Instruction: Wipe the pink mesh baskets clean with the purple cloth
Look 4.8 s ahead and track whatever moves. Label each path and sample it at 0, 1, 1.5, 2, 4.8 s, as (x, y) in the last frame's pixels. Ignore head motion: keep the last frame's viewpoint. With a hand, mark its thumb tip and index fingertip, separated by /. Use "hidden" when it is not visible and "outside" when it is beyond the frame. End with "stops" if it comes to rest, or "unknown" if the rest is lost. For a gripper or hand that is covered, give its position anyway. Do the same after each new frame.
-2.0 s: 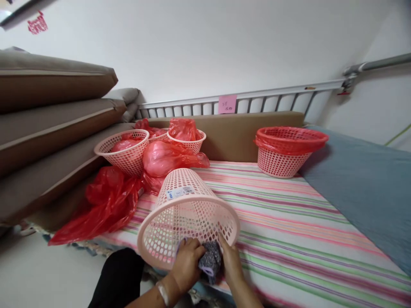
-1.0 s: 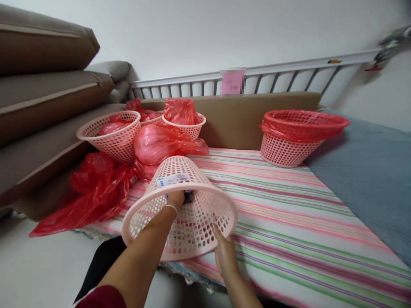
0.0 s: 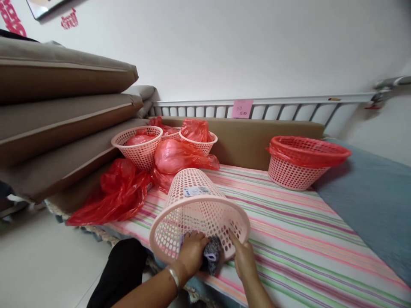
purple cloth: (208, 252) (202, 217) (200, 206) (203, 216) (205, 256)

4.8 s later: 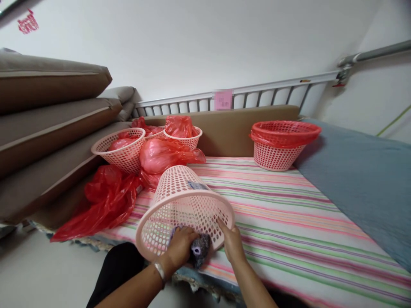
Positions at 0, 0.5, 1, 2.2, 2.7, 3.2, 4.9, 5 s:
empty pink mesh basket: (184, 212) (177, 212) (179, 211) (178, 210) (173, 210) (179, 211) stops
purple cloth: (196, 246) (188, 203) (188, 202) (191, 242) (185, 201) (188, 208) hidden (187, 200)
left hand: (193, 247)/(202, 242) (184, 193)/(187, 188) (184, 193)/(186, 188) (184, 232)/(191, 232) (183, 198)/(185, 191) (185, 207)/(190, 202) unknown
right hand: (218, 219)/(219, 216) (212, 225)/(209, 222) (213, 224)/(211, 220) (210, 226)/(210, 220) (211, 223)/(210, 219) stops

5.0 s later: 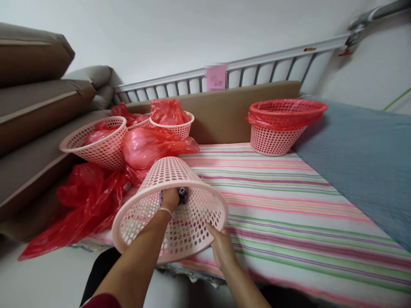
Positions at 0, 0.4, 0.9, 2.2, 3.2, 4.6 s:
purple cloth: (180, 195) (187, 219) (187, 215) (197, 247) (183, 192) (182, 194)
left hand: (177, 192)/(180, 188) (182, 218)/(189, 214) (178, 210)/(186, 205) (200, 267)/(200, 239) (183, 189)/(182, 184) (180, 188)/(182, 185)

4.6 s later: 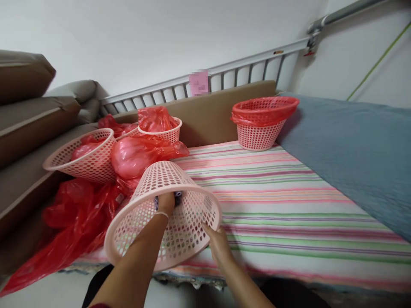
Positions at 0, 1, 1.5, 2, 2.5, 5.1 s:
empty pink mesh basket: (163, 214) (168, 212) (165, 213) (163, 212) (166, 212) (189, 202)
purple cloth: (175, 198) (193, 250) (179, 206) (178, 200) (186, 222) (165, 215)
left hand: (172, 193)/(175, 189) (188, 250)/(197, 244) (175, 200)/(179, 198) (174, 198)/(175, 192) (195, 228)/(188, 216) (160, 216)/(168, 203)
right hand: (202, 222)/(201, 217) (200, 225)/(200, 219) (201, 223)/(200, 216) (199, 223)/(199, 218) (199, 226)/(200, 217) (173, 228)/(172, 214)

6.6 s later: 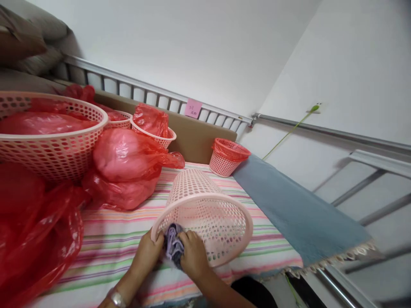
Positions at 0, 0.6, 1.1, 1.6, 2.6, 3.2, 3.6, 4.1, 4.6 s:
purple cloth: (173, 243) (184, 212) (173, 256) (181, 218) (172, 246) (184, 215) (183, 220) (178, 248) (185, 210)
left hand: (162, 230)/(165, 236) (162, 231)/(168, 232) (161, 232)/(165, 235) (160, 232)/(165, 227) (161, 230)/(166, 228) (157, 231)/(164, 215) (170, 240)/(173, 246) (168, 238)/(172, 241) (161, 233)/(165, 233)
right hand: (185, 249)/(179, 236) (183, 200)/(182, 195) (183, 267)/(176, 257) (179, 218)/(180, 203) (178, 253)/(172, 232) (183, 206)/(180, 200) (182, 210)/(180, 201) (187, 257)/(178, 235) (183, 200)/(181, 195)

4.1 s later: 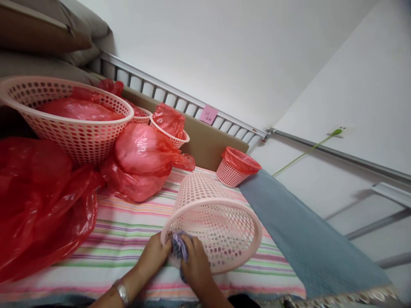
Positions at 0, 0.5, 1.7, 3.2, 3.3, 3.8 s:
purple cloth: (180, 248) (189, 213) (190, 216) (190, 219) (187, 224) (178, 259)
left hand: (173, 236)/(176, 240) (167, 230)/(170, 231) (167, 233)/(171, 238) (173, 236)/(177, 241) stops
right hand: (188, 260)/(181, 235) (188, 202)/(187, 196) (188, 202)/(186, 197) (188, 204)/(186, 201) (188, 214)/(187, 207) (188, 275)/(179, 251)

